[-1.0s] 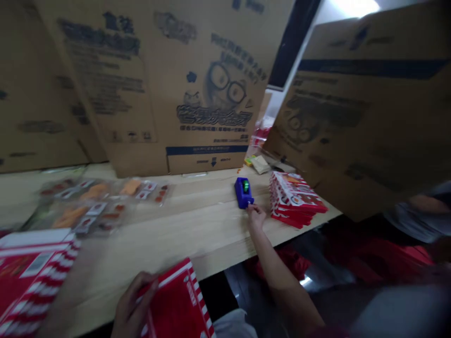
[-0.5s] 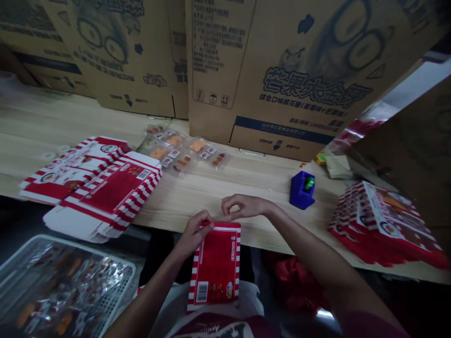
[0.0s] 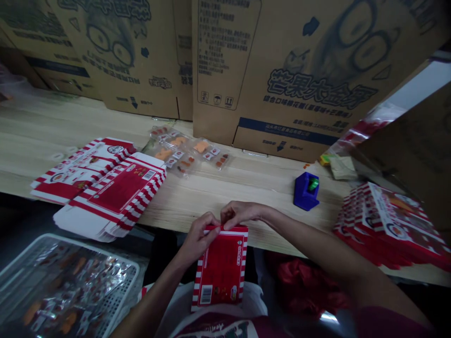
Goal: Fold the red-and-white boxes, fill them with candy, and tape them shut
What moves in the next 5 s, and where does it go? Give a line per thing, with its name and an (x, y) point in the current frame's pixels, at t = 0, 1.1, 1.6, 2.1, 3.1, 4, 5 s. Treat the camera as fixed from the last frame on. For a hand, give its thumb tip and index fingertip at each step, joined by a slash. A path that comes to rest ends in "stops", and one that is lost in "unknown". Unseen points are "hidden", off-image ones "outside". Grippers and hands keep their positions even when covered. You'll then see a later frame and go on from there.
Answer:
red-and-white striped box: (221, 268) outside outside (421, 207) stops
red-and-white striped box: (116, 194) (116, 194) hidden hidden (195, 212) (216, 231) (215, 258)
right hand: (225, 232)/(223, 226) outside (450, 264)/outside (298, 215)/(300, 203) (205, 222)/(203, 208) (228, 214)/(227, 208) (232, 219)/(229, 212)

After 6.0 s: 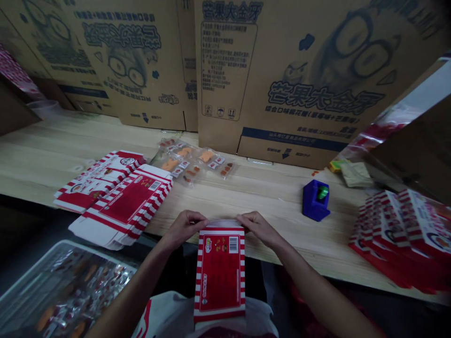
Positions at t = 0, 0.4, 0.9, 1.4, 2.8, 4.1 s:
red-and-white striped box: (221, 270) (221, 271) (224, 269) (222, 274) (226, 264) (202, 224)
left hand: (210, 224)/(209, 229) (211, 225)/(211, 224) (216, 233)/(214, 227) (214, 232)/(214, 234) (219, 224)/(215, 220) (173, 209)/(168, 208)
right hand: (236, 217)/(235, 233) (235, 223)/(236, 222) (241, 224)/(243, 227) (242, 235)/(240, 230) (319, 214)/(316, 220) (220, 184)/(220, 172)

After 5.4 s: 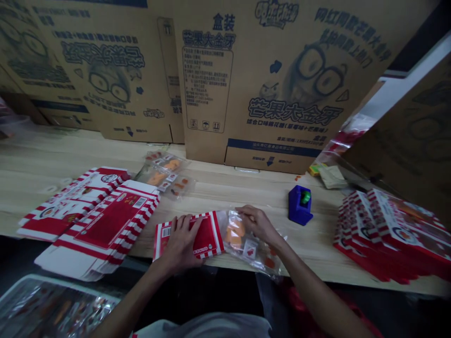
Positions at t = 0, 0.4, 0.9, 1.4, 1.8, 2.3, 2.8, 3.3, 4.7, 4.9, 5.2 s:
red-and-white striped box: (190, 237) (192, 240) (193, 240) (200, 241) (215, 286) (216, 296) (214, 302) (216, 300) (223, 279) (223, 283) (225, 286)
clear candy packet: (252, 246) (241, 234) (231, 234) hidden hidden hidden hidden hidden hidden hidden hidden
left hand: (200, 256)/(202, 218) (204, 263)/(205, 222) (205, 268)/(205, 223) (216, 253)/(192, 217) (200, 255)/(196, 231) (203, 252)/(202, 256) (204, 252)/(205, 258) (210, 250)/(206, 252) (212, 251)/(206, 254) (212, 251)/(207, 254) (214, 249)/(210, 254)
right hand: (241, 214)/(233, 212) (230, 223)/(223, 222) (237, 232)/(236, 221) (227, 239)/(241, 241) (235, 244)/(237, 231) (234, 247)/(238, 248) (233, 250)/(231, 254) (233, 246)/(238, 249) (307, 205)/(307, 210) (311, 213)/(309, 217) (305, 218)/(306, 225)

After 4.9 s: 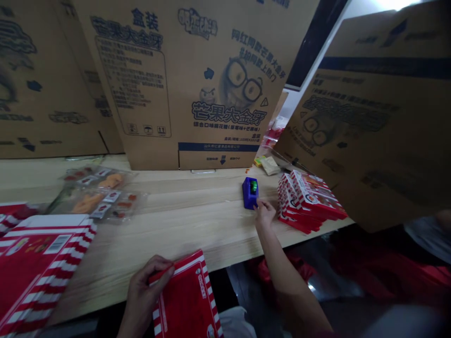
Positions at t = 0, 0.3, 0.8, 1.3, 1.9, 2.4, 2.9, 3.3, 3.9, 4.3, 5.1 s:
red-and-white striped box: (185, 300) (187, 302) (186, 328) (183, 334) (195, 286) (321, 181) (325, 188) hidden hidden hidden hidden
red-and-white striped box: (35, 268) (35, 268) (35, 268) (35, 268) (35, 268) (35, 268) (88, 264) (111, 263) (174, 263) (166, 268) (172, 282)
left hand: (172, 269)/(168, 275) (174, 266)/(171, 273) (181, 266)/(178, 273) (182, 275)/(181, 278) (161, 286)/(159, 251) unknown
right hand: (258, 199)/(258, 203) (254, 204)/(256, 210) (191, 268)/(200, 257) (188, 274)/(191, 265) (222, 268)/(223, 255) (338, 201)/(338, 196) (277, 216)/(280, 203) (144, 276)/(142, 244) (186, 255)/(185, 254) (183, 251)/(179, 249) (192, 244)/(192, 244)

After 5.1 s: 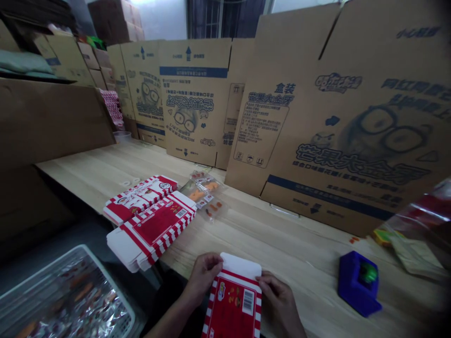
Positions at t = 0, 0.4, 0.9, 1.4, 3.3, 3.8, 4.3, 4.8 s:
red-and-white striped box: (233, 305) (232, 311) (234, 313) (240, 305) (239, 306) (240, 303) (244, 306) (250, 306)
left hand: (224, 264)/(222, 265) (227, 270)/(222, 268) (228, 277)/(229, 277) (233, 264)/(221, 277) (239, 279)/(236, 290) (238, 278)/(239, 279) (242, 284)/(239, 279) (246, 291)/(243, 285)
right hand: (260, 283)/(258, 283) (259, 285)/(258, 288) (259, 287)/(255, 295) (246, 276)/(245, 281) unknown

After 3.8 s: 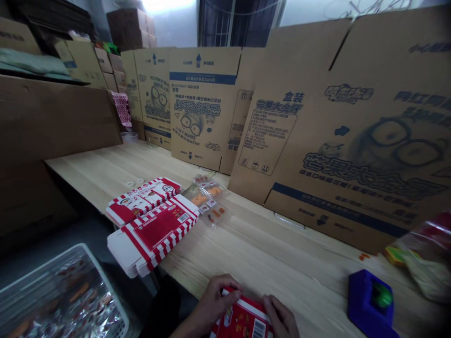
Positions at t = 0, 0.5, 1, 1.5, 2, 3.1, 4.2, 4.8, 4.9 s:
red-and-white striped box: (243, 319) (247, 324) (253, 325) (252, 323) (246, 318) hidden (239, 329) outside outside
left hand: (242, 292)/(242, 293) (246, 298)/(242, 292) (249, 307)/(246, 300) (248, 307)/(246, 302) (242, 292)/(237, 291) unknown

